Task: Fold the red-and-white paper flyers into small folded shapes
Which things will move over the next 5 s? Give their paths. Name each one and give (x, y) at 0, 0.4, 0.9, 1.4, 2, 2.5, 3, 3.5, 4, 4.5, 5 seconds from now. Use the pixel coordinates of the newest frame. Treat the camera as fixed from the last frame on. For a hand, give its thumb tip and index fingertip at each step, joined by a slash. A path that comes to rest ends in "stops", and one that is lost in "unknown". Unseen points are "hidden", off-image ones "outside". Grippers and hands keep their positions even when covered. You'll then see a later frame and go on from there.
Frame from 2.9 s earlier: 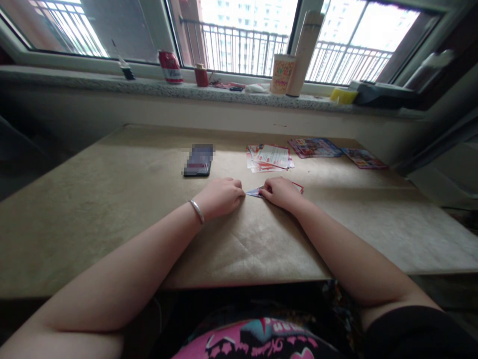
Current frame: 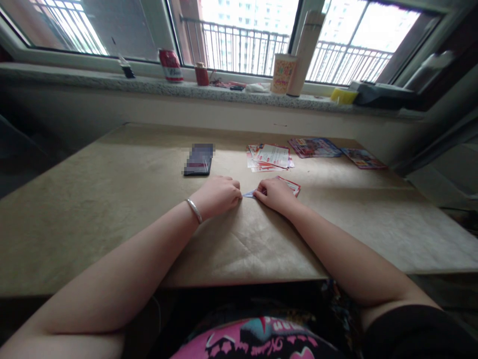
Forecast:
folded red-and-white paper flyer: (269, 182) (267, 180) (252, 183) stops
left hand: (237, 198)/(239, 201) (238, 194)/(244, 196) (238, 198)/(240, 201) (247, 200)/(249, 201) (248, 201)/(255, 192) (251, 204)/(255, 193) (254, 208)/(254, 193) stops
right hand: (255, 193)/(260, 194) (246, 190)/(252, 190) (244, 191)/(247, 186) (256, 184)/(259, 175) (261, 178)/(258, 177) (260, 179)/(258, 178) (255, 197)/(253, 199) (258, 205)/(249, 208) (263, 197)/(253, 200) (266, 190)/(259, 190) (268, 186)/(261, 186)

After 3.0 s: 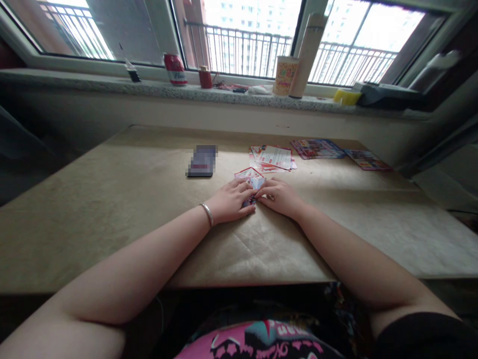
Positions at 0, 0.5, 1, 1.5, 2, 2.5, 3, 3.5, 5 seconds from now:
left hand: (256, 209)/(257, 194) (254, 212)/(255, 192) (255, 211)/(257, 191) (255, 212)/(257, 192) (254, 212)/(257, 192) (254, 210)/(257, 193) (250, 220)/(257, 191) (247, 215)/(251, 190) (247, 188)/(242, 189)
right hand: (258, 199)/(255, 200) (261, 206)/(251, 209) (265, 198)/(255, 201) (269, 191)/(261, 192) (270, 187)/(264, 188) (272, 184)/(266, 183) (269, 185)/(266, 176) (259, 190)/(257, 190) (262, 185)/(260, 189)

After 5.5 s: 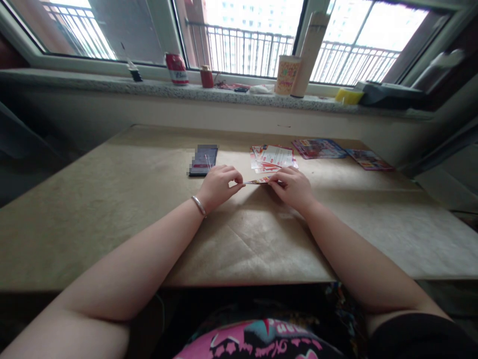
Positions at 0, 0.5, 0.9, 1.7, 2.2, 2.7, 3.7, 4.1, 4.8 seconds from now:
folded red-and-white paper flyer: (257, 182) (259, 178) (255, 183) (256, 183) (258, 179) (257, 184) (254, 189) (255, 188) (254, 196)
left hand: (244, 185)/(239, 185) (240, 180)/(236, 181) (246, 187)/(243, 189) (244, 185)/(242, 189) (238, 182)/(235, 186) (240, 194)/(238, 198) (246, 196)/(251, 185) (245, 195)/(250, 186) (247, 190)/(248, 173)
right hand: (271, 181)/(270, 184) (275, 178)/(273, 181) (265, 184)/(265, 186) (270, 185)/(269, 188) (278, 182)/(276, 183) (274, 182)/(272, 187) (270, 189)/(262, 184) (270, 183)/(270, 194) (266, 198)/(262, 187)

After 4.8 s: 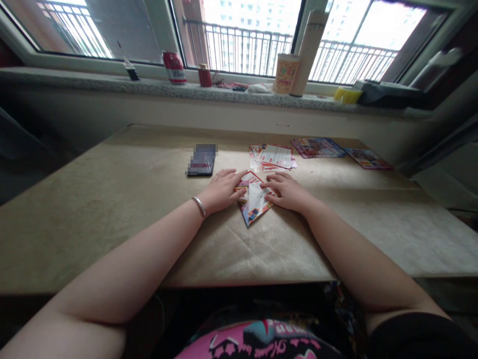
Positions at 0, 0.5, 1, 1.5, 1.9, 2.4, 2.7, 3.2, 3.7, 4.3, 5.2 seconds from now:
folded red-and-white paper flyer: (254, 195) (260, 193) (259, 192) (258, 194) (259, 193) (260, 192) (260, 190) (260, 192) (259, 191) (260, 186) (259, 186)
left hand: (247, 190)/(247, 172) (245, 186)/(247, 186) (250, 200)/(255, 193) (245, 197)/(247, 183) (239, 193)/(239, 189) (243, 194)/(249, 192) (244, 195)/(248, 192) (248, 199)/(257, 197) (248, 200)/(258, 198) (257, 207)/(260, 200) (257, 208)/(266, 201)
right hand: (266, 197)/(261, 186) (269, 192)/(267, 182) (259, 207)/(265, 179) (268, 198)/(269, 179) (279, 189)/(274, 178) (283, 196)/(274, 191) (280, 191)/(273, 190) (277, 187)/(273, 189) (274, 197)/(271, 196) (275, 188)/(274, 188) (275, 182)/(278, 182)

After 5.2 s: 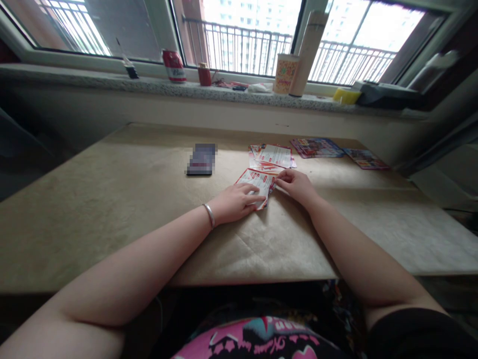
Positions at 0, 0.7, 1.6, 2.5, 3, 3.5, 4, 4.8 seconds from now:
left hand: (257, 207)/(265, 201) (256, 207)/(263, 183) (255, 209)/(257, 197) (257, 214)/(259, 196) (256, 211)/(262, 178) (253, 204)/(256, 189) (245, 191)/(246, 192) (244, 185)/(243, 183)
right hand: (274, 181)/(277, 182) (269, 177)/(276, 181) (269, 189)/(273, 189) (267, 189)/(265, 183) (269, 192)/(268, 191) (268, 193)/(268, 193) (266, 184)/(271, 185) (260, 191)/(255, 177)

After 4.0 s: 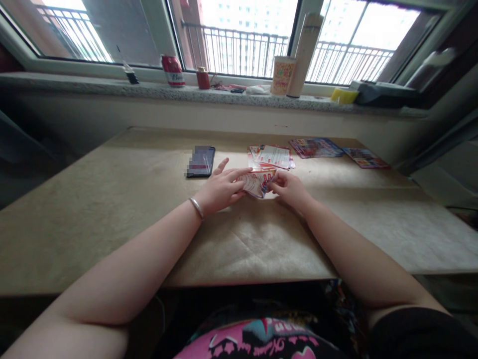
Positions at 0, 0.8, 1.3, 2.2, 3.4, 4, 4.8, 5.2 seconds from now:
left hand: (244, 192)/(244, 193) (243, 186)/(242, 185) (256, 194)/(253, 173) (253, 184)/(256, 176) (250, 182)/(256, 180) (249, 180)/(255, 180) stops
right hand: (265, 185)/(269, 186) (258, 192)/(253, 178) (260, 188)/(253, 179) (260, 184)/(255, 179) (259, 184)/(258, 180) (262, 182)/(261, 181) (264, 182)/(265, 183) (262, 184)/(262, 185)

